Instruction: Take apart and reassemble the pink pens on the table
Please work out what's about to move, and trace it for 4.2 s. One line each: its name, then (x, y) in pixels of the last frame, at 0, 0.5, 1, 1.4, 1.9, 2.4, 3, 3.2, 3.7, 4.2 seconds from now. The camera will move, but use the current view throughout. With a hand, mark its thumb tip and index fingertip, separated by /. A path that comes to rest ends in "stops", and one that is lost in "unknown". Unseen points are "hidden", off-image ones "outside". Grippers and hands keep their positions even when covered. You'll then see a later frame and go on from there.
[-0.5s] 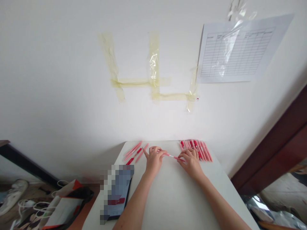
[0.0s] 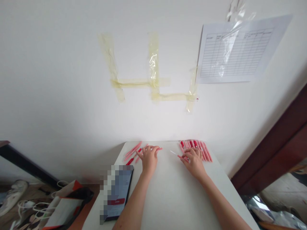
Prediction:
pink pen barrel with clicker: (156, 149) (161, 152) (160, 150) (161, 151) (164, 154) (165, 156) (166, 155) (169, 160) (172, 158) (169, 154)
left hand: (156, 152)/(160, 149) (162, 153)/(162, 151) (161, 152)/(161, 150) (162, 152)/(161, 151) (164, 156)/(165, 154) (165, 157)/(168, 155) (167, 157)/(169, 156) (169, 161)/(171, 159) (167, 159)/(169, 155) (163, 156)/(167, 155)

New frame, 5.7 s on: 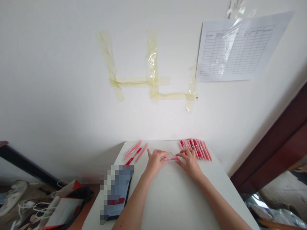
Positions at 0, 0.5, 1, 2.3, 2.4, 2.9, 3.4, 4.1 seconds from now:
pink pen barrel with clicker: (171, 160) (171, 162) (171, 162) (166, 151) (166, 151) (166, 152) (164, 150) (164, 149)
left hand: (166, 158)/(170, 154) (159, 152)/(162, 147) (160, 152)/(163, 149) (166, 156)/(167, 155) (166, 156)/(166, 155) (165, 156)/(165, 155) (164, 153)/(165, 153) (163, 152)/(164, 152)
right hand: (177, 160)/(177, 156) (177, 161)/(177, 161) (176, 162)/(176, 162) (180, 156)/(179, 151) stops

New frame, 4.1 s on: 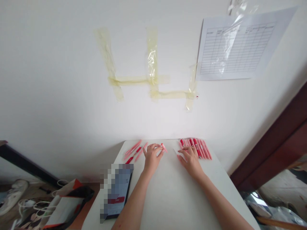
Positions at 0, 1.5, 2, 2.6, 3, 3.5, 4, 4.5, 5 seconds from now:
pink pen barrel with clicker: (164, 148) (165, 151) (171, 155) (172, 157) (173, 157) (173, 155) (172, 154) (173, 153) (174, 155)
left hand: (163, 151)/(164, 151) (165, 155)/(166, 156) (171, 159)/(172, 158) (167, 160)/(169, 159) (167, 160)/(168, 159) (166, 157)/(168, 157) (164, 153)/(166, 153) (165, 153)/(166, 153) (168, 158)/(169, 158)
right hand: (181, 156)/(179, 151) (181, 156)/(179, 152) (176, 160)/(175, 158) (179, 156)/(176, 153) (181, 155)/(178, 152) stops

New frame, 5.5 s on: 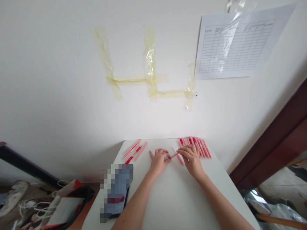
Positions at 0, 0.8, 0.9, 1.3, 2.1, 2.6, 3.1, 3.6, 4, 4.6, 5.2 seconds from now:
pink pen barrel with clicker: (174, 155) (174, 155) (174, 155) (173, 154) (172, 154) (174, 153) (167, 152) (163, 150) (163, 151) (163, 153) (168, 155)
pink pen grip with white refill: (180, 159) (180, 159) (180, 159) (180, 159) hidden hidden hidden (178, 157) (178, 153) stops
left hand: (169, 160)/(171, 160) (170, 161)/(171, 160) (170, 161)/(171, 160) (167, 157)/(168, 157) (167, 152)/(168, 152) (168, 152)/(168, 149) (167, 152)/(168, 151) (164, 149)/(164, 149) unknown
right hand: (182, 154)/(177, 152) (182, 153)/(176, 152) (182, 153)/(176, 151) (182, 153)/(179, 151) (178, 157)/(176, 155) (175, 158)/(174, 159) (175, 160)/(174, 155) (179, 157)/(182, 158) (180, 154)/(181, 155) (183, 152)/(183, 152) (181, 154)/(179, 153)

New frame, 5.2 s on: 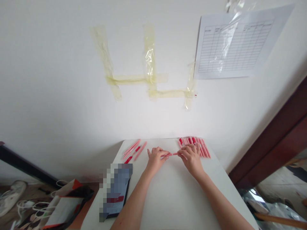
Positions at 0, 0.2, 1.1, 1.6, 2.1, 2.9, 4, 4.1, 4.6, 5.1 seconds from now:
right hand: (180, 154)/(178, 152) (179, 154)/(178, 153) (178, 155)/(178, 152) (178, 155)/(180, 154) (178, 155)/(180, 156) (178, 155)/(179, 156) (178, 155)/(179, 157) (178, 156)/(179, 155) (179, 155)/(177, 154) (178, 156)/(173, 156)

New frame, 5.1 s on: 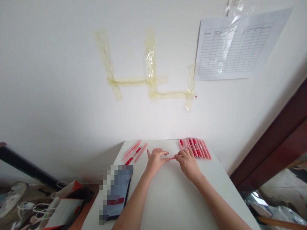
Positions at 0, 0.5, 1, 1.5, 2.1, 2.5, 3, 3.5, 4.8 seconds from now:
pink pen barrel with clicker: (168, 159) (182, 144) (193, 148) (196, 152) (196, 151) (196, 152) (196, 151) (193, 147) hidden
pink pen grip with white refill: (176, 158) (185, 157) (185, 159) (186, 161) (185, 161) (185, 161) (185, 161) (186, 156) hidden
left hand: (169, 159)/(169, 154) (162, 153)/(164, 151) (163, 154)/(165, 154) stops
right hand: (179, 157)/(174, 157) (184, 151)/(183, 147) (191, 152)/(191, 149) (201, 146)/(199, 157) (203, 145)/(199, 157) (201, 146)/(199, 157) (203, 144)/(198, 157) (192, 150)/(190, 144) (194, 148)/(193, 149)

